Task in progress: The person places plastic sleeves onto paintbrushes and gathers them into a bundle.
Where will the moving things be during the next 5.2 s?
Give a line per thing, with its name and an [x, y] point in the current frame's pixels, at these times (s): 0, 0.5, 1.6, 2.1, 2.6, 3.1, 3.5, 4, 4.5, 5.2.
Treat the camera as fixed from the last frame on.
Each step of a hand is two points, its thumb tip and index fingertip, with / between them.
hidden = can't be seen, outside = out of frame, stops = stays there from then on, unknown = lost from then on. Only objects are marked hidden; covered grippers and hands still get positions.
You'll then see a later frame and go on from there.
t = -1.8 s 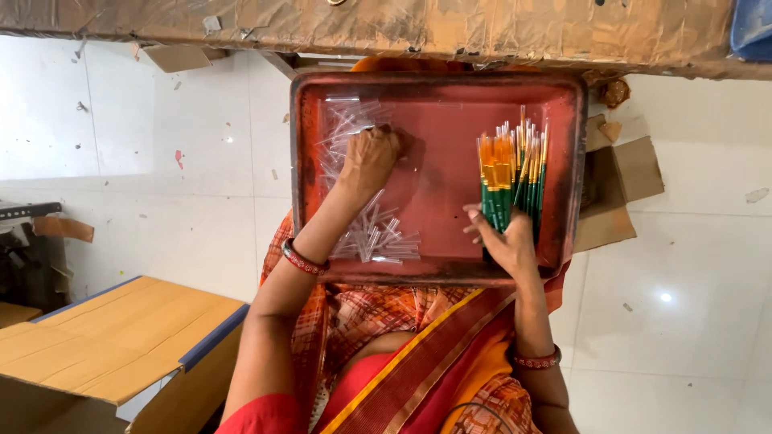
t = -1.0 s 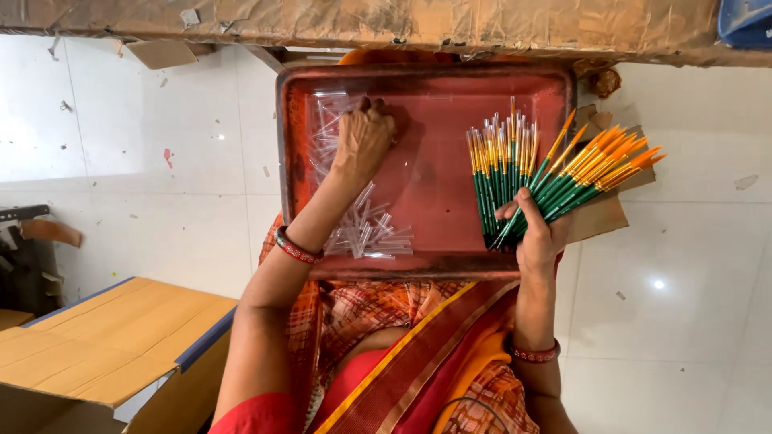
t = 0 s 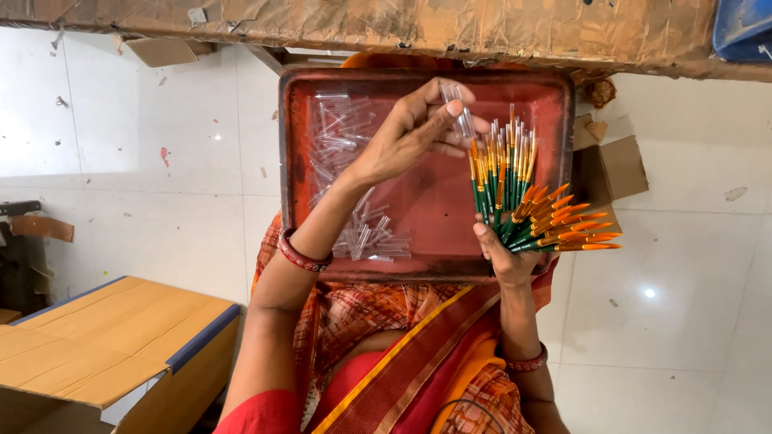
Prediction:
bunch of green paintbrushes with orange bristles: [540, 227] [537, 189] [505, 185] [545, 203] [527, 205] [545, 184] [553, 185] [543, 202] [515, 166] [542, 166]
small bunch of clear plastic sleeves: [457, 110] [458, 135] [463, 138] [475, 135] [479, 151] hidden hidden hidden hidden hidden
small bunch of clear plastic sleeves: hidden hidden hidden hidden hidden hidden [435, 132] [467, 112] [467, 139] hidden
left hand: [452, 106]/[472, 103] [462, 145]/[455, 133] [471, 147]/[468, 144] [471, 139]/[489, 136] [483, 160]/[482, 162] [367, 128]/[369, 130] [416, 137]/[416, 132] [458, 111]/[476, 107] [477, 145]/[481, 134] [479, 197]/[472, 187]
right hand: [482, 224]/[495, 218] [506, 194]/[522, 201] [487, 192]/[501, 194] [492, 211]/[501, 203] [485, 207]/[495, 201] [518, 189]/[531, 186] [506, 198]/[508, 191] [486, 210]/[497, 200] [497, 179]/[513, 181] [501, 170]/[518, 156]

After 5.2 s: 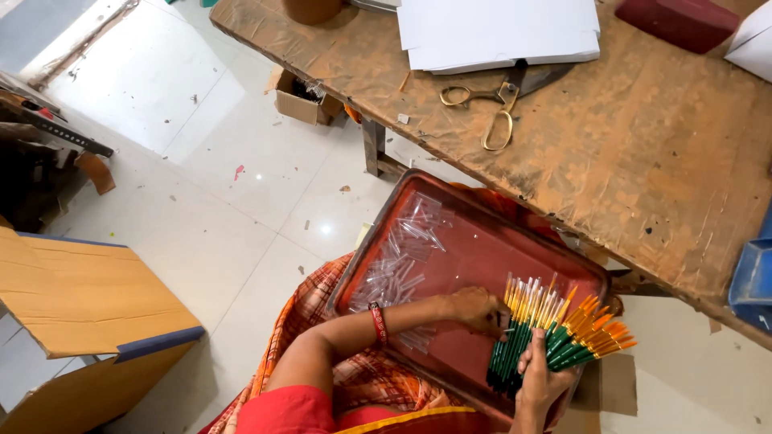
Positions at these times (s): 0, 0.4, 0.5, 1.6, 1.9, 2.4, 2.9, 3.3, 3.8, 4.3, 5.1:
bunch of green paintbrushes with orange bristles: [572, 342] [553, 321] [548, 321] [534, 332] [555, 345] [544, 352] [544, 373] [546, 352] [555, 377] [524, 352] [492, 333]
small bunch of clear plastic sleeves: hidden hidden hidden hidden hidden [507, 283] [531, 273] [508, 288] [533, 282] [518, 301] hidden
left hand: [503, 340]/[499, 329] [486, 373]/[483, 364] [483, 375]/[482, 367] [427, 248]/[428, 245] [431, 243]/[430, 245] [500, 290]/[508, 283] [528, 277]/[538, 282] [511, 297]/[509, 284] [530, 280]/[541, 288] [516, 312]/[511, 307] [415, 241]/[409, 241]
right hand: [538, 328]/[554, 325] [526, 311]/[521, 317] [524, 311]/[519, 319] [505, 330]/[500, 328] [524, 340]/[518, 335] [511, 344]/[509, 340] [500, 356]/[508, 355] [529, 341]/[537, 351] [512, 356]/[519, 353] [512, 351]/[516, 357] [472, 339]/[463, 339]

